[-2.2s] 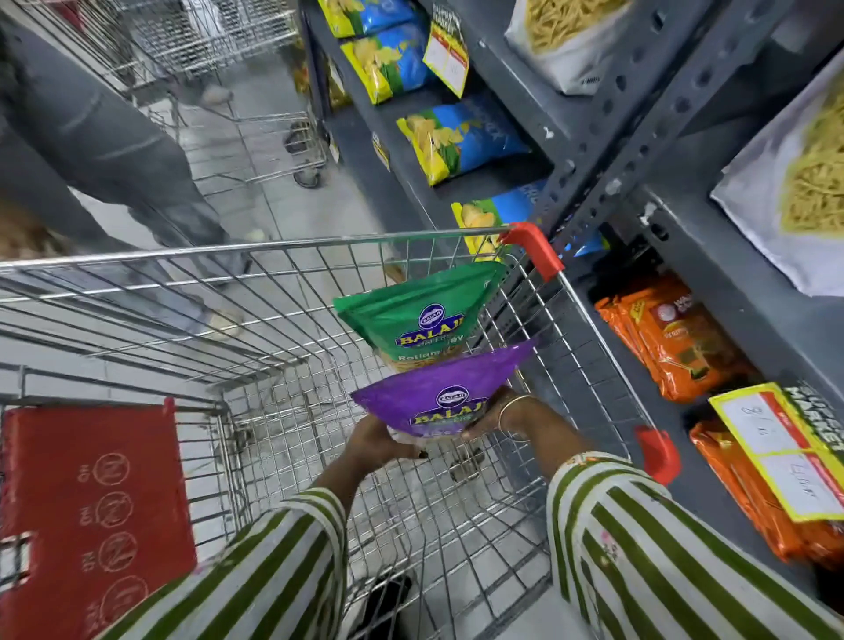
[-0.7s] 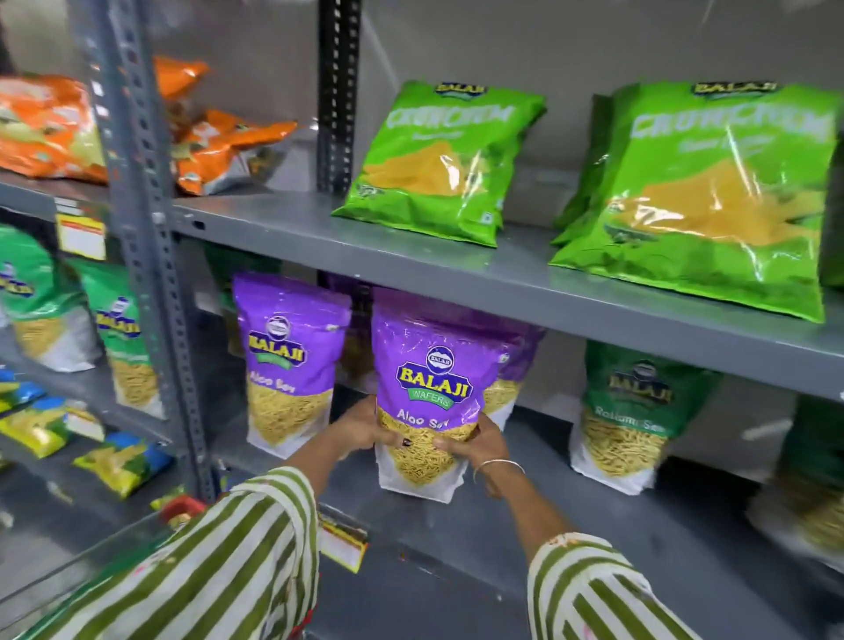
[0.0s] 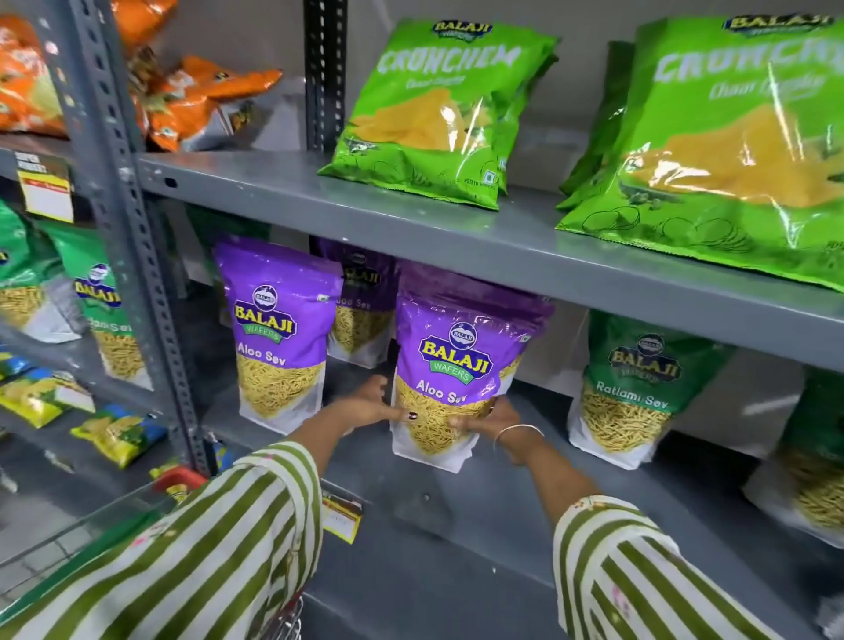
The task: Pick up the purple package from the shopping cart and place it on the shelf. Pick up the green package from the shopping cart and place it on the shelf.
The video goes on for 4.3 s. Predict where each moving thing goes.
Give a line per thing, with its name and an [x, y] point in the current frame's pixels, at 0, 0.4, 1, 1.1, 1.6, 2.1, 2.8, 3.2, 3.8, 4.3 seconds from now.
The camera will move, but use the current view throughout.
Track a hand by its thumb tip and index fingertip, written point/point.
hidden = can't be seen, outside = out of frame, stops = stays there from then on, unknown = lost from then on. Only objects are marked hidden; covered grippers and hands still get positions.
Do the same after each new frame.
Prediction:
green Balaji Ratlami Sev pouch: [108, 609] [108, 609] [108, 609] [120, 600] [126, 591] [188, 448] [579, 439] [657, 445] [661, 447] [682, 480]
left hand: [408, 417]/[388, 388] [211, 496]/[206, 503] outside outside outside [156, 532]/[141, 496] [549, 495]/[537, 455] [612, 486]/[598, 455] [634, 512]/[609, 472] [653, 547]/[630, 505]
right hand: [438, 436]/[460, 411] [302, 491]/[333, 490] [163, 612]/[182, 584] [166, 613]/[185, 576] [163, 626]/[177, 589] [215, 513]/[238, 466] [603, 520]/[609, 487] [665, 511]/[704, 506] [663, 531]/[672, 499] [682, 567]/[692, 538]

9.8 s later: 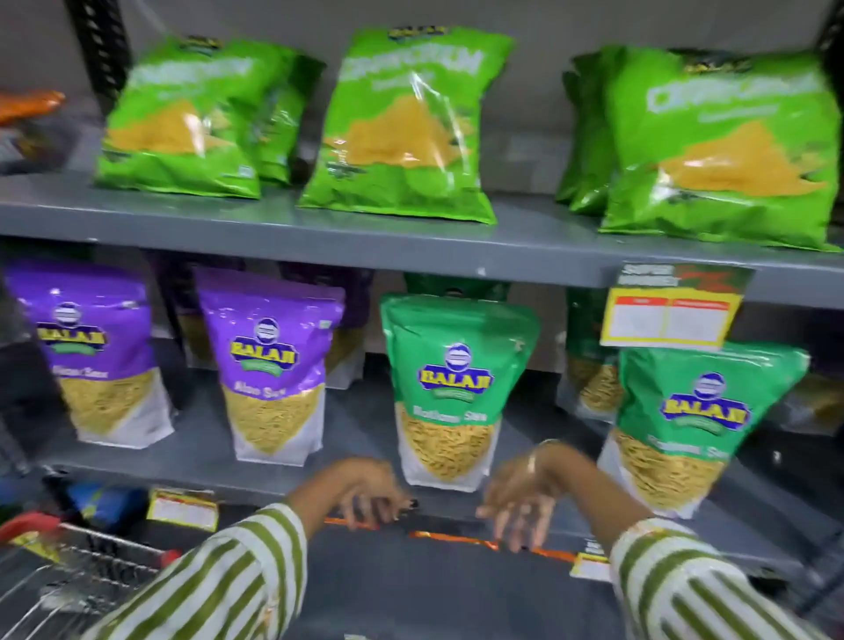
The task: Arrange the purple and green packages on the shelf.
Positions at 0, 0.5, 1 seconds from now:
purple Balaji Aloo Sev pouch: [269, 369] [287, 371] [286, 369]
left hand: [392, 503]/[386, 515] [252, 435]/[244, 417] [240, 427]/[232, 403]
right hand: [462, 525]/[478, 529] [286, 435]/[314, 406] [283, 460]/[320, 445]

